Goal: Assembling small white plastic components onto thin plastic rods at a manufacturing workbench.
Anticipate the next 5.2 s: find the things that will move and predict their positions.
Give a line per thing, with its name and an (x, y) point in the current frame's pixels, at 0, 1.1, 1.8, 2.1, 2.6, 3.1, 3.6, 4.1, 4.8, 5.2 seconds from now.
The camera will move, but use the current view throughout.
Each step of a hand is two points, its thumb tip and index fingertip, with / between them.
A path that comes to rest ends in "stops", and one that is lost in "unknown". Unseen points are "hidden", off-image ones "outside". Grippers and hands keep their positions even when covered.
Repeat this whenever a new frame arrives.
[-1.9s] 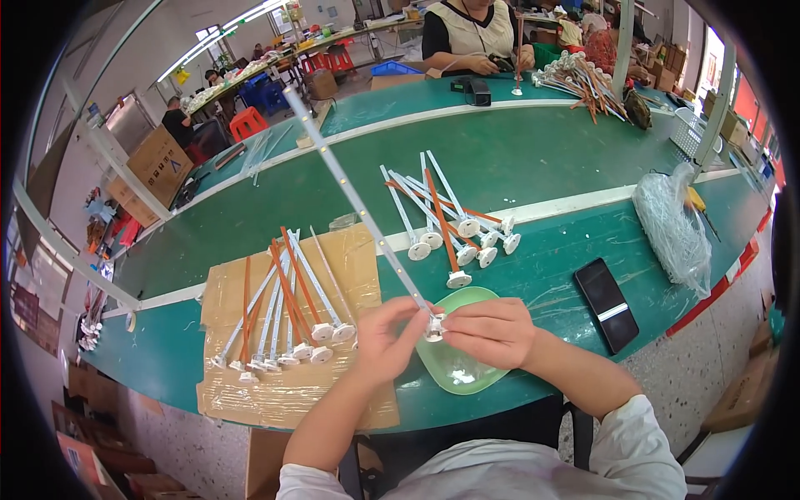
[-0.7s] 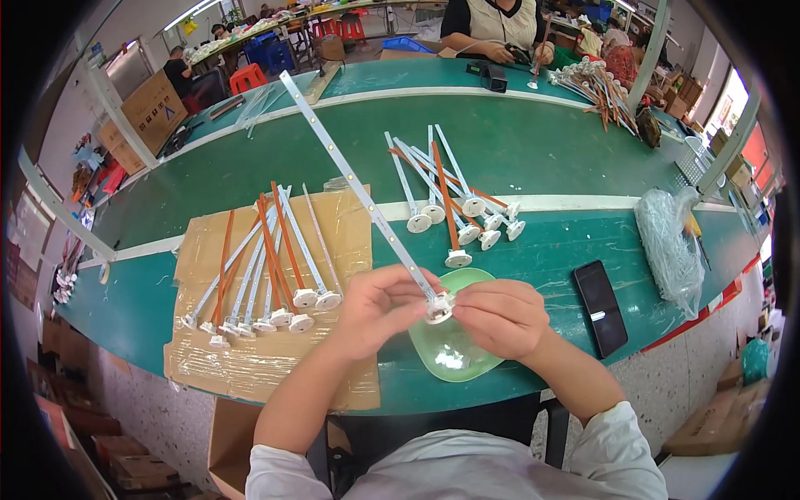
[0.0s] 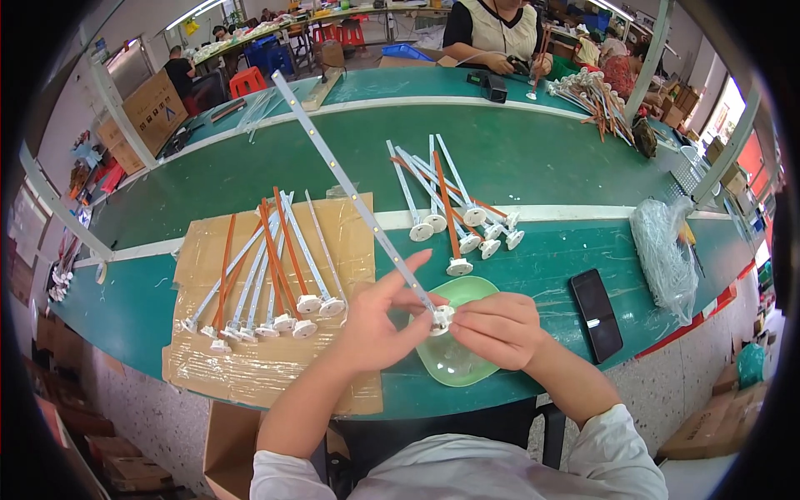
white LED rod with orange back and round base: (360, 206) (341, 217) (391, 90) (357, 55) (201, 98) (123, 233) (154, 249) stops
white LED rod with round base: (458, 177) (458, 177) (458, 177) (458, 177) (458, 177) (458, 177) (458, 177) (463, 171) (407, 194) (416, 207)
left hand: (423, 318)/(426, 254) (393, 292)/(403, 289) (400, 110)/(404, 104) (387, 91)/(386, 88) (210, 142)/(209, 144) (132, 268)/(130, 269) (150, 266)/(140, 263) (276, 262)/(266, 238) (432, 299)/(442, 284) (441, 304)/(449, 291)
right hand: (462, 330)/(456, 328) (455, 330)/(446, 323) (463, 306)/(466, 303) (465, 305)/(468, 301) (483, 288)/(488, 285) (562, 252)/(562, 248) (592, 254)/(595, 254) (474, 215)/(472, 208) (479, 297)/(477, 287) (462, 299)/(471, 287)

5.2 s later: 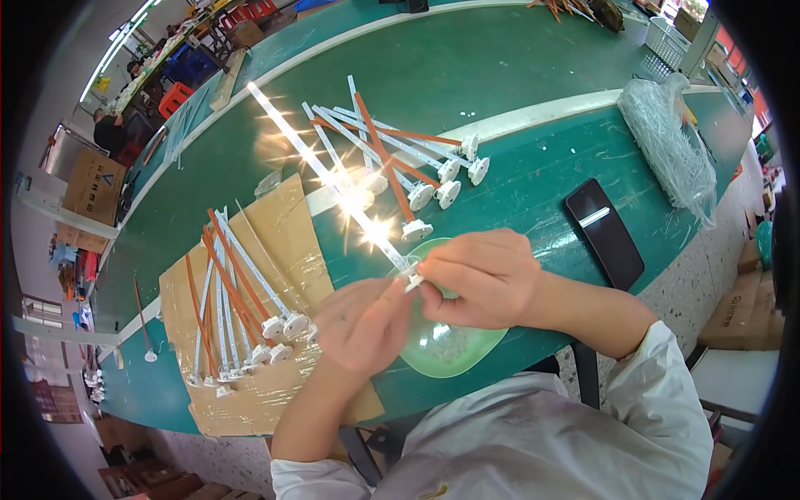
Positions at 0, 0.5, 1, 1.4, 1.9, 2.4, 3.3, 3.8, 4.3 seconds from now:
white LED rod with round base: (334, 184) (322, 180) (289, 164) (323, 186) (310, 212) (319, 207) (327, 262) (323, 266) (322, 267)
left hand: (405, 287)/(403, 278) (397, 281)/(388, 284) (391, 283)/(381, 294) (404, 274)/(411, 253) (371, 254)/(365, 219) (377, 256)/(371, 216) (404, 281)/(381, 226) stops
right hand: (425, 281)/(426, 270) (428, 280)/(421, 270) (425, 289)/(420, 287) (421, 277)/(414, 269) (425, 282)/(421, 278) (430, 286)/(413, 279) (422, 269)/(415, 257) (425, 274)/(420, 263) (430, 275)/(424, 266)

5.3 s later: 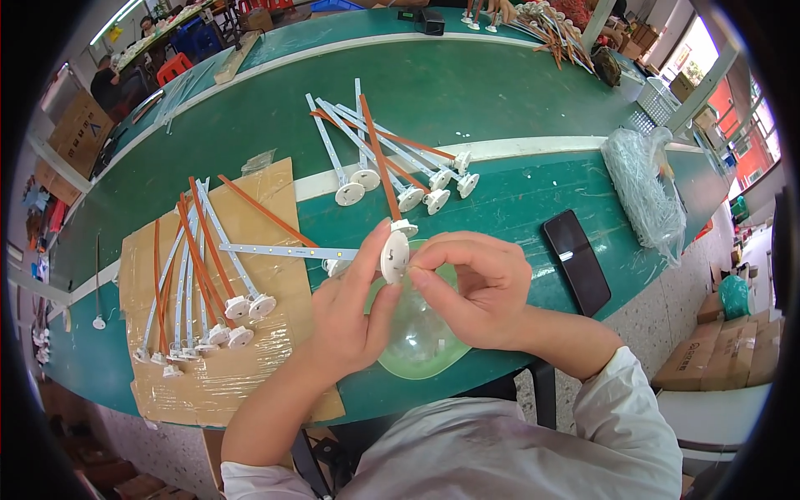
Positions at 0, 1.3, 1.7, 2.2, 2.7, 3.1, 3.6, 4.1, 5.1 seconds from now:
white LED rod with round base: (308, 252) (348, 236) (338, 231) (359, 238) (347, 216) (281, 181) (228, 217) (221, 222) (221, 222)
white LED rod with round base: (329, 145) (329, 145) (329, 145) (329, 145) (329, 145) (329, 145) (327, 140) (342, 133) (392, 104)
orange-backed LED rod with round white base: (278, 221) (278, 221) (278, 221) (278, 221) (278, 221) (278, 221) (278, 221) (249, 239) (244, 266)
left hand: (387, 281)/(381, 219) (382, 279)/(380, 222) (363, 278)/(359, 223) (371, 282)/(364, 227) (359, 274)/(354, 223) (319, 231)/(322, 203) (294, 239)/(283, 242) (349, 290)/(315, 283) (321, 272)/(289, 278)
right hand: (419, 274)/(415, 261) (407, 275)/(408, 267) (400, 281)/(396, 269) (405, 282)/(409, 274) (398, 279)/(390, 269) (444, 193)/(440, 182) (365, 189)/(354, 180) (403, 210)/(391, 186) (426, 252)/(422, 237)

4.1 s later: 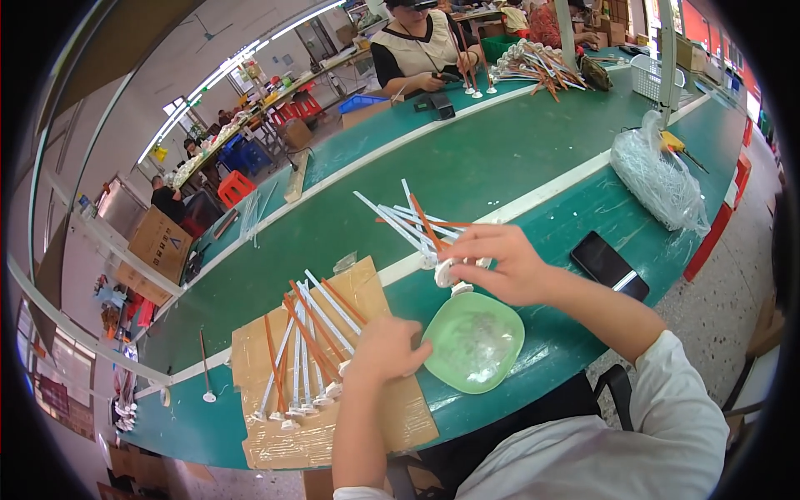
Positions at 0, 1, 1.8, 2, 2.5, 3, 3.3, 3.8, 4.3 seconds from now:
white LED rod with round base: (402, 234) (433, 200) (406, 218) (388, 242) (397, 267) (389, 271) (394, 269) (397, 258) (392, 263)
orange-backed LED rod with round white base: (354, 316) (352, 334) stops
left hand: (434, 343)/(407, 343) (411, 334)/(387, 344) (456, 323)/(444, 281) (456, 325)/(447, 287) (449, 327)/(447, 300) (451, 327)/(446, 300) (458, 340)/(449, 299) (458, 337)/(450, 307) (441, 328)/(429, 307)
right hand: (453, 274)/(442, 261) (477, 299)/(469, 289) (468, 314)/(458, 305) (465, 324)/(457, 313) (458, 333)/(446, 324) (461, 331)/(462, 315) (476, 364)/(469, 347) (478, 358)/(483, 353) (466, 333)/(463, 332)

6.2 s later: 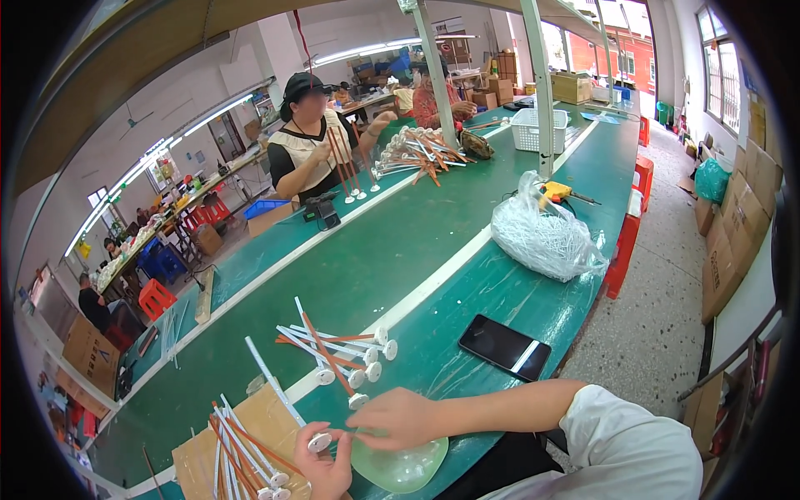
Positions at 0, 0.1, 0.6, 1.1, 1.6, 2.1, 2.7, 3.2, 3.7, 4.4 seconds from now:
white LED rod with round base: (281, 394) (270, 392) (276, 393) (266, 395) (287, 427) (287, 437) (291, 445) (296, 444) (291, 447) (267, 445)
left hand: (346, 436)/(321, 423) (341, 436)/(315, 423) (349, 438)/(326, 427) (347, 437)/(324, 428) (344, 447)/(316, 407) (346, 442)/(333, 408) (350, 441)/(334, 409) (354, 442)/(342, 410) (346, 444)/(334, 414) (346, 451)/(337, 423)

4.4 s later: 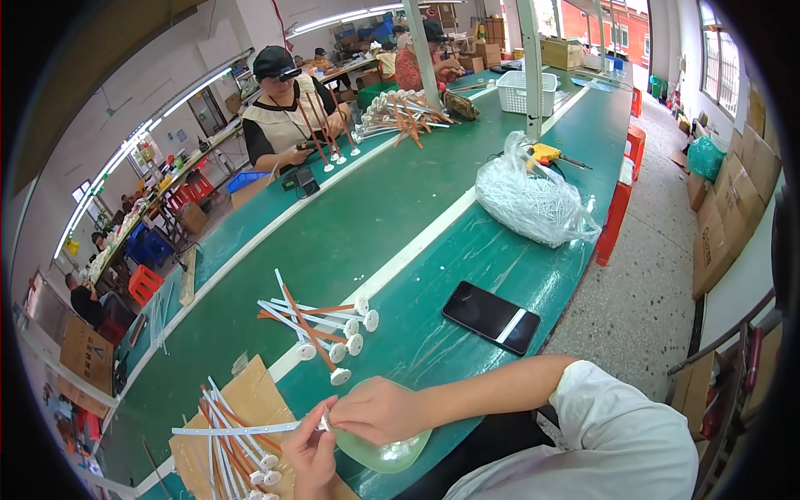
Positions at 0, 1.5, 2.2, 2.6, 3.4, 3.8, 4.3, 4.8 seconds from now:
white LED rod with round base: (250, 430) (220, 417) hidden hidden hidden hidden hidden hidden
orange-backed LED rod with round white base: (311, 334) (311, 334) (311, 334) (311, 334) (305, 335) (280, 374) (277, 358) (286, 354)
orange-backed LED rod with round white base: (256, 436) (256, 436) (256, 433) (235, 442) hidden hidden hidden hidden
left hand: (331, 431)/(319, 402) (254, 455)/(257, 447) (309, 465)/(293, 453) (290, 471)/(281, 462) (329, 388)/(321, 373) (337, 409)/(327, 395) (337, 409)/(327, 394) (343, 412)/(330, 394)
right hand: (339, 426)/(337, 423) (345, 378)/(346, 375) (345, 380)/(347, 377) (342, 377)/(344, 375) (333, 378)/(338, 368) (341, 415)/(336, 403) stops

